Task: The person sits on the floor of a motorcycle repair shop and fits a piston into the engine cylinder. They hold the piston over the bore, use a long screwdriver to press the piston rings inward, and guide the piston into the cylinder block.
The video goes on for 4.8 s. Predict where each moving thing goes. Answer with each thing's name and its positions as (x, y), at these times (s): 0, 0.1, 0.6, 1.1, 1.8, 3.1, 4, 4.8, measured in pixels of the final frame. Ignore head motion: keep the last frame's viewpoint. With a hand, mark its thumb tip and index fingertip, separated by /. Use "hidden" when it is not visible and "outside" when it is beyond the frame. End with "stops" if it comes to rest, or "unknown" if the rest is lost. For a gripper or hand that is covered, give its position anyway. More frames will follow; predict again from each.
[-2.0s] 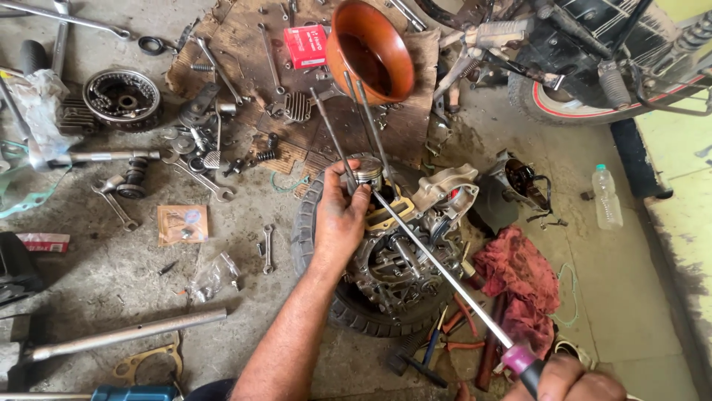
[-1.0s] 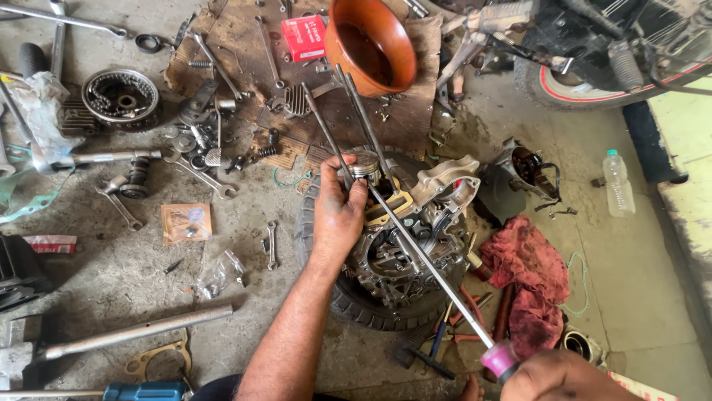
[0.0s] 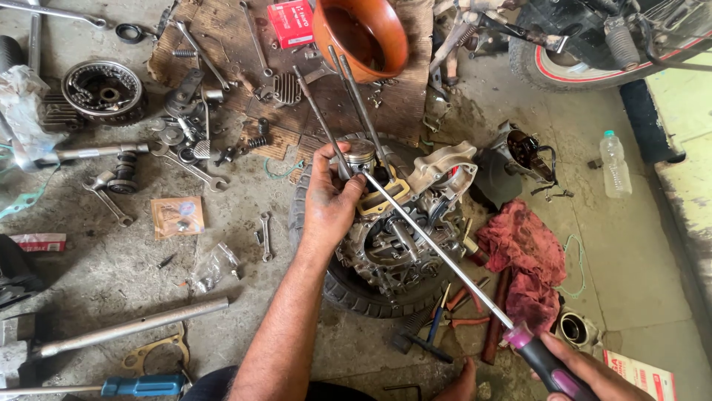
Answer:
long screwdriver with purple and black handle: (476, 291) (477, 290) (475, 290) (483, 285) (486, 285) (499, 288) (521, 285) (516, 302)
silver piston: (358, 157) (359, 156) (362, 157) (364, 157) (367, 160) (376, 160) stops
left hand: (360, 178)/(346, 148) (361, 178)/(347, 148) (366, 180)/(349, 148) (370, 180)/(352, 147) (373, 183)/(356, 147) (383, 182)/(369, 148) (388, 185)/(375, 152) (393, 188)/(371, 152)
right hand: (554, 395)/(550, 339) (548, 393)/(545, 336) (537, 382)/(536, 335) (555, 381)/(550, 330) (559, 382)/(555, 335) (586, 400)/(567, 346) (623, 398)/(616, 351) outside/(586, 359)

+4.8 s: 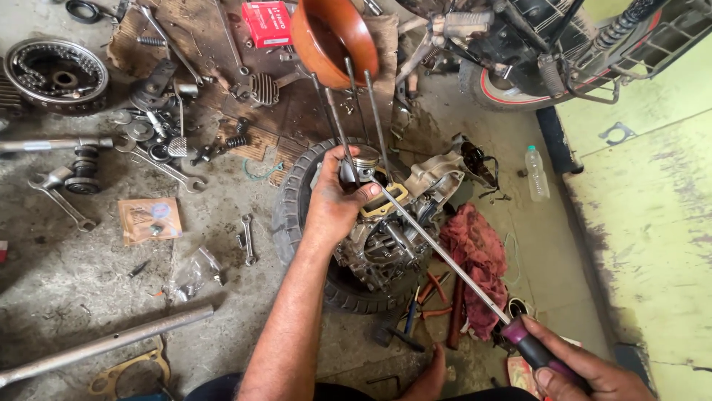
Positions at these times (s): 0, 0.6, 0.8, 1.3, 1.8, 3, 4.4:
long screwdriver with purple and black handle: (478, 291) (487, 280) (490, 279) (497, 274) (498, 270) (481, 293) (474, 291)
left hand: (380, 188)/(360, 153) (380, 187)/(362, 153) (381, 186)/(363, 153) (380, 187)/(361, 154) (379, 187)/(360, 155) (366, 183)/(345, 150) (362, 183)/(337, 156)
right hand: (545, 376)/(536, 333) (566, 365)/(553, 322) (572, 368)/(562, 324) (592, 352)/(569, 315) (592, 348)/(567, 309) (545, 380)/(537, 333) (530, 364)/(513, 330)

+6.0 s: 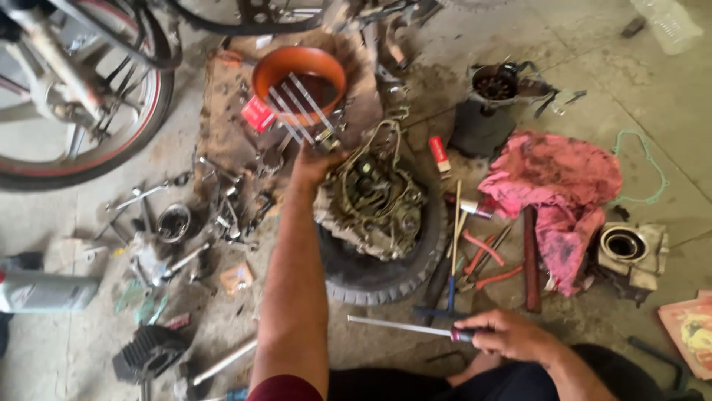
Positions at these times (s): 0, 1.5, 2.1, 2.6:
long screwdriver with purple and black handle: (428, 330) hidden (395, 317) (395, 317)
engine crankcase with long studs: (370, 198) (334, 190) (345, 177) (334, 197)
silver piston: (327, 141) (285, 144) (297, 135) (281, 198)
left hand: (342, 153)/(317, 129) (298, 158)/(264, 132) (262, 108)/(254, 92) (242, 198)/(217, 171)

